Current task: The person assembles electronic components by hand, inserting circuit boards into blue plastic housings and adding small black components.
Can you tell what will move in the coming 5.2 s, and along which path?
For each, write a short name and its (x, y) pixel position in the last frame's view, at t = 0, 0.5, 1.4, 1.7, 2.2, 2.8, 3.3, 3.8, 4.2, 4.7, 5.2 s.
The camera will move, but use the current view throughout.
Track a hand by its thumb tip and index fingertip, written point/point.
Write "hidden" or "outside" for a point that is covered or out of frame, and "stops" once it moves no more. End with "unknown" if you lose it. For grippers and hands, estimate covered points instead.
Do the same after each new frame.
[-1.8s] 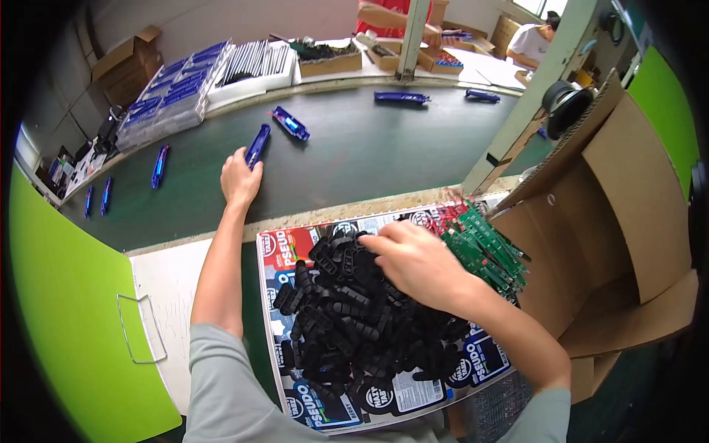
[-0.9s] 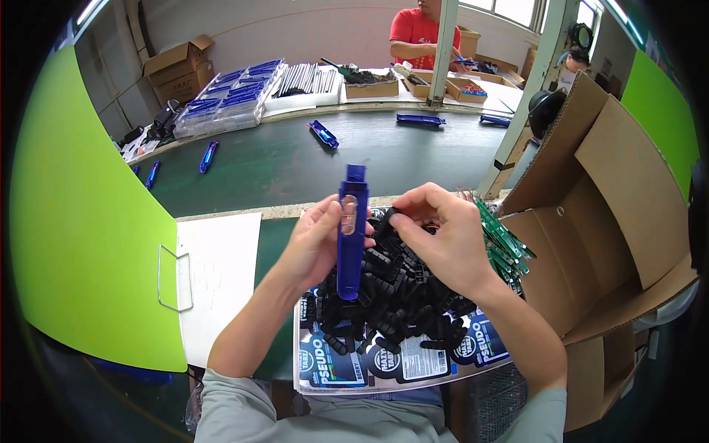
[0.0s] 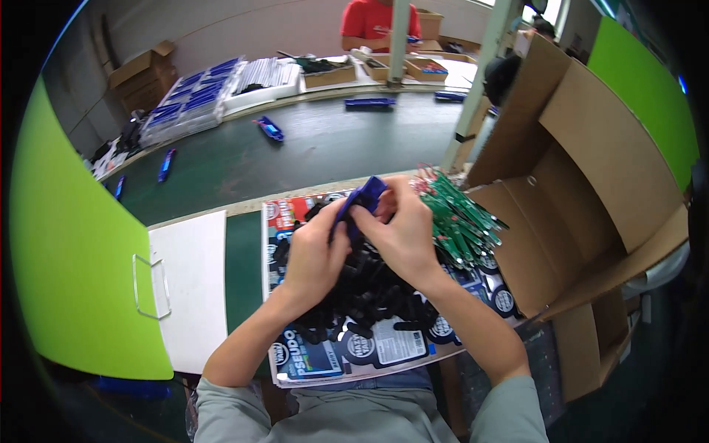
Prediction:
blue plastic housing: (354, 208) (323, 223) (341, 230) (340, 233) (354, 229) (367, 214) (277, 166) (262, 161) (246, 168) (225, 177) (225, 177)
blue plastic housing: (369, 103) (369, 103) (369, 103) (369, 103) (369, 103) (369, 103) (369, 103) (369, 103) (369, 103) (326, 98) (341, 168)
black plastic button insert: (359, 204) (327, 217) (359, 214) (358, 213) hidden hidden hidden hidden hidden hidden hidden
black plastic button insert: hidden hidden hidden hidden hidden hidden hidden (372, 253) (386, 257) (395, 248) (417, 221)
green circuit board with red wires: hidden (432, 222) (343, 244) (335, 245) (344, 234) (365, 215) (277, 156) (264, 159) (248, 166) (227, 176) (227, 176)
left hand: (342, 226)/(348, 200) (324, 226)/(333, 216) (340, 213)/(358, 201) (342, 218)/(363, 201) (354, 215)/(373, 199) (368, 238)/(372, 205) (278, 164)/(280, 150) (253, 169)/(252, 160) (270, 142)/(271, 129) (316, 127)/(314, 123) (357, 173)/(350, 164)
right hand: (353, 209)/(377, 190) (428, 195)/(430, 190) (390, 219)/(390, 192) (373, 228)/(373, 202) (377, 222)/(379, 197) (372, 219)/(381, 195) (374, 236)/(372, 225) (368, 262)/(370, 249) (392, 259)/(384, 250) (396, 251)/(396, 241) (414, 223)/(418, 209)

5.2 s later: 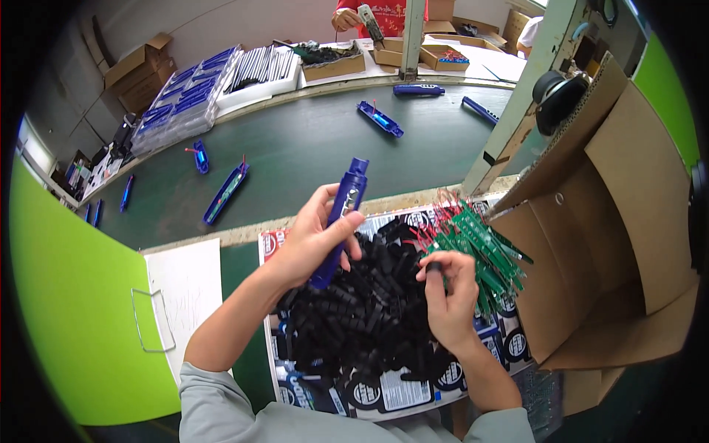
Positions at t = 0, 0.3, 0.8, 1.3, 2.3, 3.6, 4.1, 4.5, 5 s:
blue plastic housing: (340, 224) (362, 285) (383, 305) (396, 311) (368, 310) (379, 314) (384, 311) (389, 308) (407, 303)
black plastic button insert: (433, 269) (446, 260) (397, 274) (396, 274) (377, 277) (393, 266) (395, 265) (400, 262) hidden
green circuit board with red wires: hidden hidden hidden hidden (491, 225) (390, 321) (387, 313) (391, 309) (410, 286)
left hand: (362, 216)/(354, 195) (368, 286)/(375, 245) (391, 296)/(398, 268) (380, 293)/(385, 271) (374, 292)/(382, 278) (375, 279)/(394, 251) (378, 281)/(399, 252) (383, 275)/(406, 252) (401, 287)/(414, 255)
right hand: (429, 271)/(435, 256) (447, 262)/(453, 241) (398, 276)/(407, 275) (394, 280)/(424, 241) (484, 228)/(493, 223) (415, 293)/(421, 266) (412, 285)/(414, 265) (416, 284)/(419, 263) (419, 274)/(439, 246)

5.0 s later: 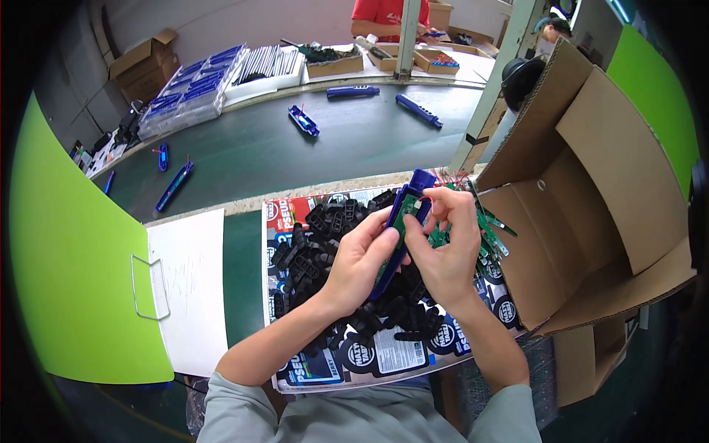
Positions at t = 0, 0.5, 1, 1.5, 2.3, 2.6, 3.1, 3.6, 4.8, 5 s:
blue plastic housing: (400, 230) (354, 197) (258, 151) (253, 147) (209, 174) stops
blue plastic housing: (352, 92) (352, 92) (352, 92) (352, 92) (345, 80) (352, 86) (342, 118) (336, 171) (370, 169) (362, 165)
black plastic button insert: hidden hidden hidden hidden hidden hidden hidden (397, 220) (375, 195) (362, 190)
green circuit board with red wires: (402, 224) (358, 185) (260, 148) (241, 158) (212, 175) stops
left hand: (394, 231)/(405, 207) (352, 200)/(360, 180) (246, 157)/(251, 147) (246, 145)/(247, 130) (329, 110)/(324, 94) (329, 121)/(326, 113) (339, 175)/(329, 153) (335, 204)/(342, 185) (355, 208)/(358, 190) (355, 201)/(359, 189)
right hand: (410, 220)/(426, 190) (428, 224)/(441, 202) (451, 234)/(455, 221) (454, 222)/(464, 203) (444, 237)/(451, 216) (440, 236)/(448, 218) (416, 236)/(417, 219) (406, 222)/(407, 217) (386, 192)/(414, 149) (444, 192)/(455, 180)

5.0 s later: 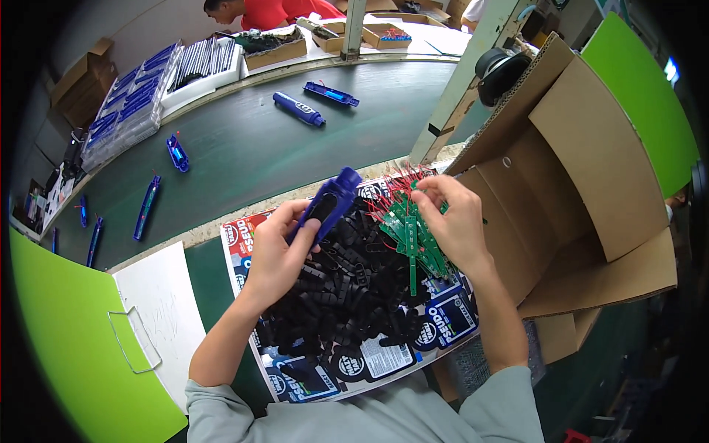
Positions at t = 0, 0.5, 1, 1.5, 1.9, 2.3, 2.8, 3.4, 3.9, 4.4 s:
blue plastic housing: (323, 210) (331, 214) (339, 226) (348, 223) (364, 228) (361, 207) (211, 144) (168, 168) stops
blue plastic housing: (298, 109) (298, 109) (298, 109) (298, 109) (298, 109) (298, 109) (298, 109) (298, 109) (245, 130) (270, 168)
black plastic button insert: (322, 208) (326, 212) (350, 209) (356, 208) hidden hidden hidden hidden hidden hidden
black plastic button insert: hidden hidden hidden hidden hidden hidden hidden (349, 219) (367, 228) (379, 232)
green circuit board with red wires: (411, 253) (403, 228) (361, 242) (346, 246) (364, 226) (359, 207) (211, 143) (169, 166) stops
left hand: (317, 222)/(319, 206) (320, 227)/(322, 209) (332, 219)/(346, 201) (338, 221)/(354, 201) (353, 223)/(366, 200) (351, 226)/(354, 195) (203, 160)/(203, 149) (225, 143)/(231, 122) (252, 156)/(258, 147) (268, 175)/(268, 158)
right hand: (412, 197)/(422, 182) (406, 236)/(411, 220) (391, 219)/(397, 188) (368, 228)/(371, 207) (374, 211)/(390, 176) (365, 208)/(392, 154) (354, 247)/(356, 232) (361, 232)/(354, 215) (373, 228)/(367, 217) (386, 233)/(386, 221)

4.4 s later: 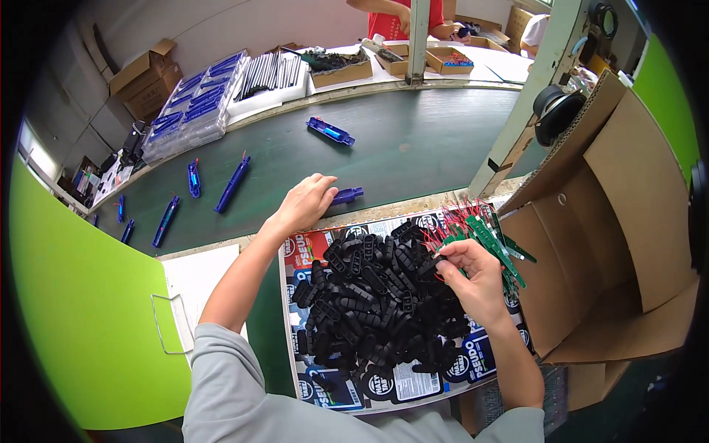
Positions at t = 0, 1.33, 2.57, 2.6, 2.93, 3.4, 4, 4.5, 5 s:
blue plastic housing: (336, 198) (443, 250) (404, 258) (404, 258) (409, 255) (416, 253) (430, 256) (442, 245) (307, 172)
black plastic button insert: (432, 264) (432, 239) (408, 239) (409, 239) (420, 230) (425, 228) hidden hidden hidden
green circuit board with red wires: hidden hidden hidden hidden (435, 276) (417, 267) (427, 260) (437, 239) (309, 162)
left hand: (331, 193)/(333, 177) (415, 250)/(422, 229) (405, 256)/(410, 230) (405, 256)/(410, 230) (406, 235)/(423, 221) (408, 236)/(428, 221) (419, 236)/(439, 221) (428, 254)/(433, 222) (308, 170)/(308, 158)
right hand: (438, 265)/(440, 253) (438, 236)/(465, 211) (488, 216)/(491, 211) (492, 211)/(494, 205) (471, 239)/(478, 210) (439, 247)/(448, 228) (443, 245)/(450, 224) (439, 234)/(476, 189) (492, 338)/(498, 327)

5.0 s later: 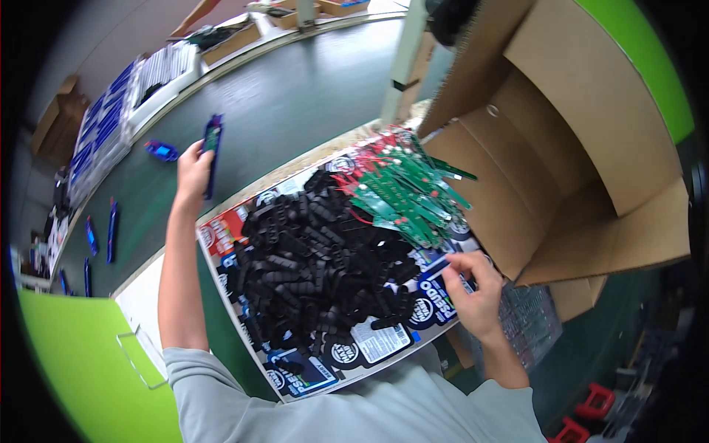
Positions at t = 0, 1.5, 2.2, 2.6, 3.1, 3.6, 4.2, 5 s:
blue plastic housing: (209, 153) (202, 223) (202, 223) (202, 223) (202, 223) (202, 223) (202, 223) hidden
green circuit board with red wires: (211, 142) (382, 380) (382, 380) (382, 380) (382, 380) (382, 380) hidden hidden
clear plastic compartment tray: (526, 327) (516, 320) (546, 330) (502, 342) (505, 348) (500, 305) (501, 224) (459, 199)
left hand: (210, 150)/(209, 139) (508, 360)/(520, 351) (471, 324)/(452, 304) (456, 318)/(457, 311) (452, 299)/(454, 295) (386, 283)/(376, 266) (372, 284)/(366, 272) (389, 282)/(381, 272)
right hand: (447, 272)/(449, 258) (492, 333)/(490, 339) (500, 344)/(497, 348) (540, 366)/(553, 363) (549, 387)/(546, 390) (547, 299)/(542, 305) (472, 240)/(470, 237) (423, 227)/(424, 231)

